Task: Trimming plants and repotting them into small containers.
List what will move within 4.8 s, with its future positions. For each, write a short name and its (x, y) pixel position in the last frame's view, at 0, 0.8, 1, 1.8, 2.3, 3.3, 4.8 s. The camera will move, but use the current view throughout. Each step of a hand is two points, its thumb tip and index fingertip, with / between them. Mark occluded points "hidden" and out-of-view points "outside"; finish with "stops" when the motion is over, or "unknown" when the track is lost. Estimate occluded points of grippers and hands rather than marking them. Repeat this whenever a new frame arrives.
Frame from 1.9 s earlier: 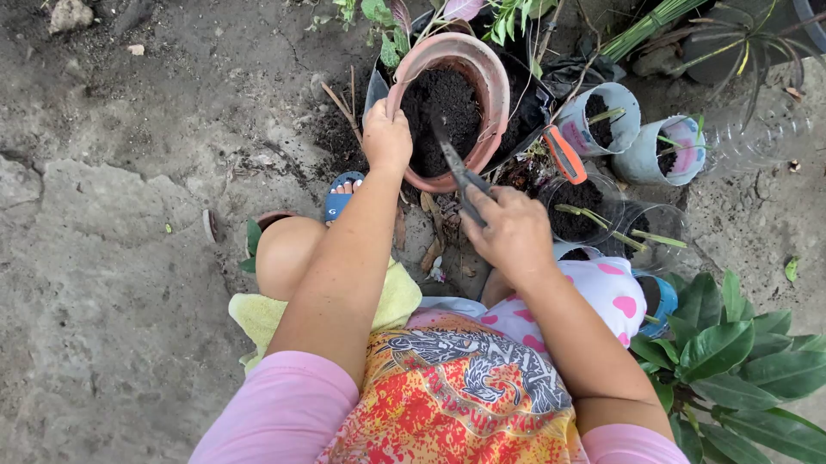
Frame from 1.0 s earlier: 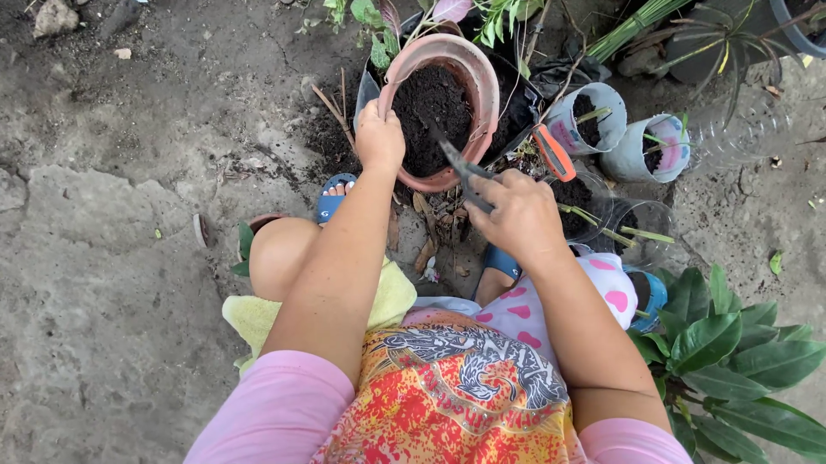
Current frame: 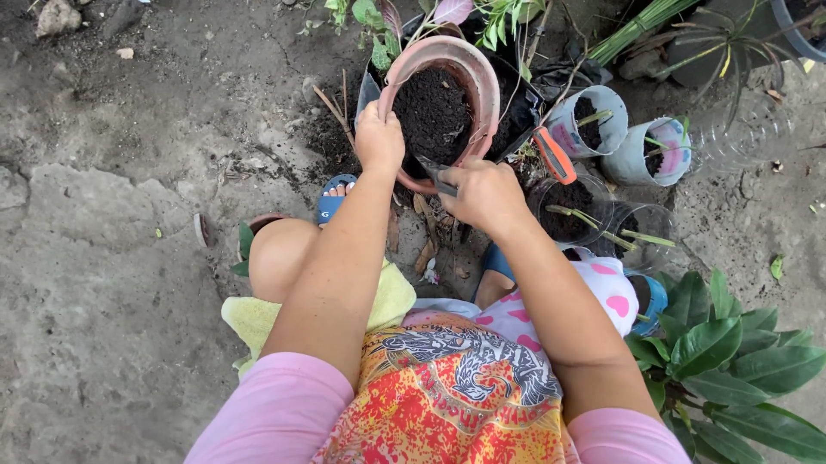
gray and orange scissors: (440, 175) (477, 187) (488, 207) (560, 242) (556, 202) (539, 142) (544, 160)
left hand: (390, 112)/(385, 103) (395, 112)/(389, 103) (395, 112)/(389, 104) (404, 127)/(372, 105) (415, 86)/(395, 61) (408, 82)/(388, 66) (398, 98)/(393, 93)
right hand: (445, 198)/(444, 179) (516, 205)/(498, 201) (531, 226)/(513, 221) (600, 279)/(590, 264) (589, 221)/(576, 212) (564, 135)/(571, 129) (487, 140)/(488, 141)

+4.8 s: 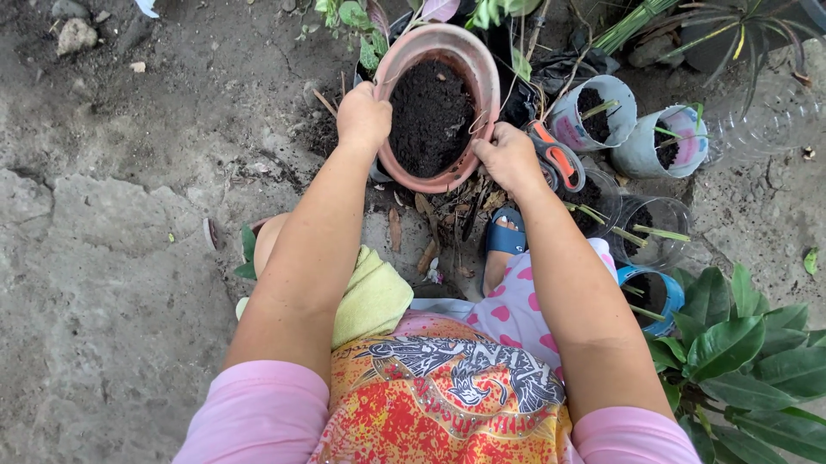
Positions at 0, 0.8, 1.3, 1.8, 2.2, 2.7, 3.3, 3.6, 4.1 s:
terracotta-colored plastic pot: (436, 108) (427, 117) (432, 117) (430, 117) (424, 117) (409, 118) (418, 114) (416, 124) (425, 132)
purple-leaved plant cutting: (416, 14) (416, 14) (416, 14) (416, 14) outside (391, 7) outside (467, 25) (537, 121)
left hand: (382, 101)/(378, 96) (369, 118)/(364, 108) (377, 125)/(375, 114) (377, 124)/(375, 114) (373, 125)/(371, 116) (364, 122)/(361, 114) (367, 121)/(360, 111) (364, 87)/(361, 74) (419, 82)/(420, 84)
right hand: (474, 139)/(477, 140) (464, 150)/(472, 152) (467, 155)/(478, 153) (482, 109)/(487, 99) (410, 13)/outside (405, 30)/(383, 16) outside (462, 37)/(468, 17) (553, 125)/(549, 112)

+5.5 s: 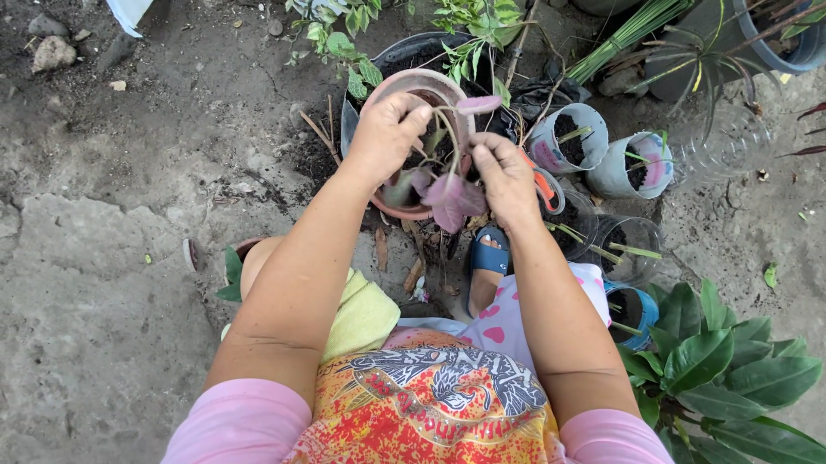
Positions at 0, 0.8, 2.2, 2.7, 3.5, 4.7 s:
purple-leaved plant cutting: (448, 161) (439, 145) (419, 128) (414, 119) (410, 115) (407, 109)
left hand: (428, 110)/(431, 114) (419, 111)/(427, 115) (406, 101)/(396, 86) (416, 106)/(402, 96) (407, 112)/(399, 95) (408, 117)/(405, 106)
right hand: (475, 151)/(469, 142) (449, 150)/(452, 135) (469, 127)/(472, 116) (441, 153)/(434, 134) (430, 146)/(421, 129) (411, 155)/(406, 125)

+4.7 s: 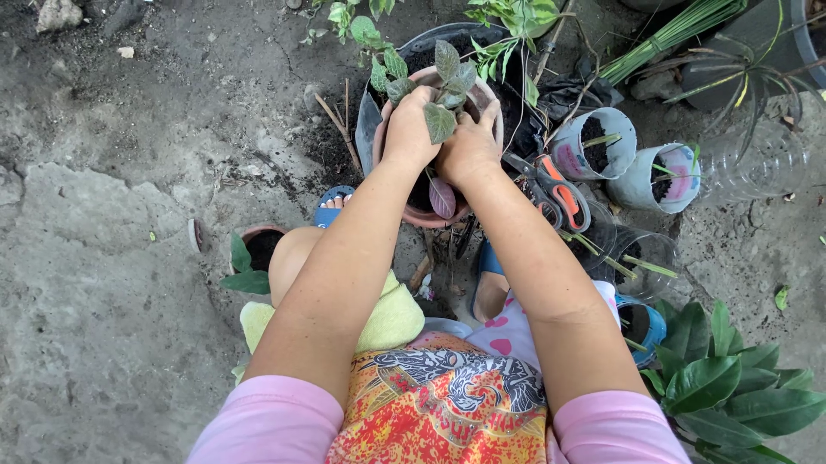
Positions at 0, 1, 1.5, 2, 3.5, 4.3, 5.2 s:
purple-leaved plant cutting: (441, 103) (440, 96) (441, 97) (441, 96) (454, 126) (456, 136) (455, 133)
left hand: (442, 112)/(439, 100) (450, 106)/(441, 96) (445, 113)/(436, 107) (439, 112)/(435, 104) (435, 130)/(440, 100) (424, 164)/(441, 146) (426, 178)/(450, 172)
right hand: (439, 152)/(436, 119) (427, 154)/(435, 132) (427, 162)/(431, 137) (427, 164)/(429, 138) (482, 209)/(478, 184) (493, 211)/(489, 193) (510, 207)/(505, 190)

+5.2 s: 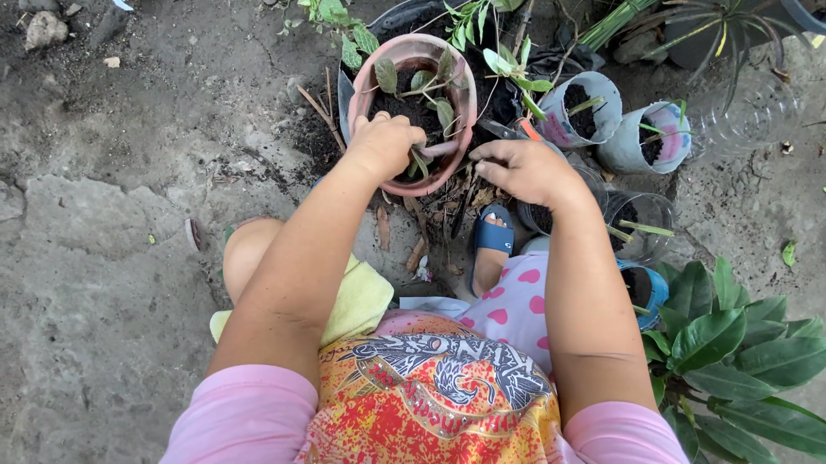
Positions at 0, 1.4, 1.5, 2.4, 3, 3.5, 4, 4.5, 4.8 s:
purple-leaved plant cutting: (421, 106) (414, 90) (412, 89) (410, 95) stops
left hand: (397, 155)/(421, 147) (411, 102)/(392, 58) (407, 100)/(391, 55) (390, 114)/(388, 93) (371, 130)/(379, 119) (368, 136)/(375, 128) (364, 140)/(373, 134) stops
right hand: (478, 173)/(474, 157) (422, 131)/(421, 113) (419, 133)/(419, 114) (412, 141)/(414, 144) (406, 139)/(404, 140) (411, 146)/(407, 143) (411, 150)/(415, 142) stops

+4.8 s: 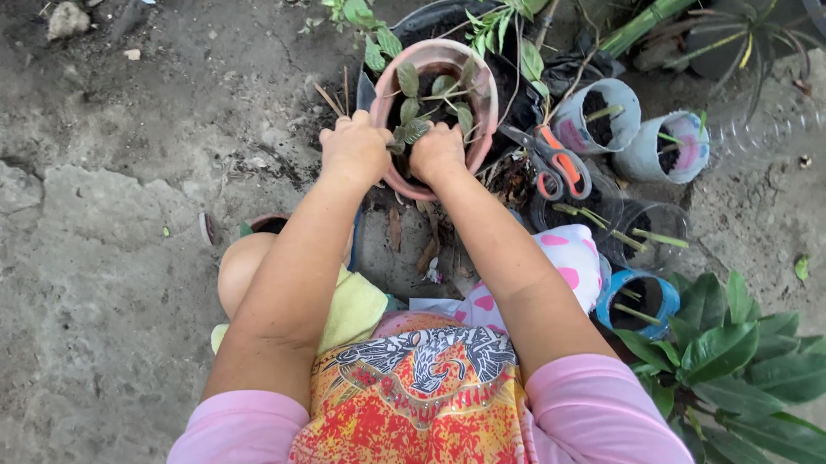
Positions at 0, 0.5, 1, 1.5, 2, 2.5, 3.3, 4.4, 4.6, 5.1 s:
green-leaved plant cutting: hidden (539, 91) (539, 91) (539, 91) (527, 92) (581, 90) (595, 156) (492, 238) (497, 224) (491, 190)
left hand: (381, 154)/(386, 146) (381, 159)/(385, 146) (376, 171)/(380, 157) (386, 178)/(380, 129) (528, 191)/(553, 147) (528, 187)/(546, 149) (461, 131)/(465, 124) (492, 163)/(496, 157) (488, 142)/(486, 140) (473, 107)/(474, 106)
right hand: (419, 161)/(425, 147) (436, 176)/(423, 170) (602, 78)/(596, 67) (522, 131)/(517, 118) (497, 140)/(502, 116) (556, 100)/(552, 102) (577, 149)/(566, 144) (492, 192)/(481, 196) (504, 177)/(483, 167) (530, 163)/(502, 143)

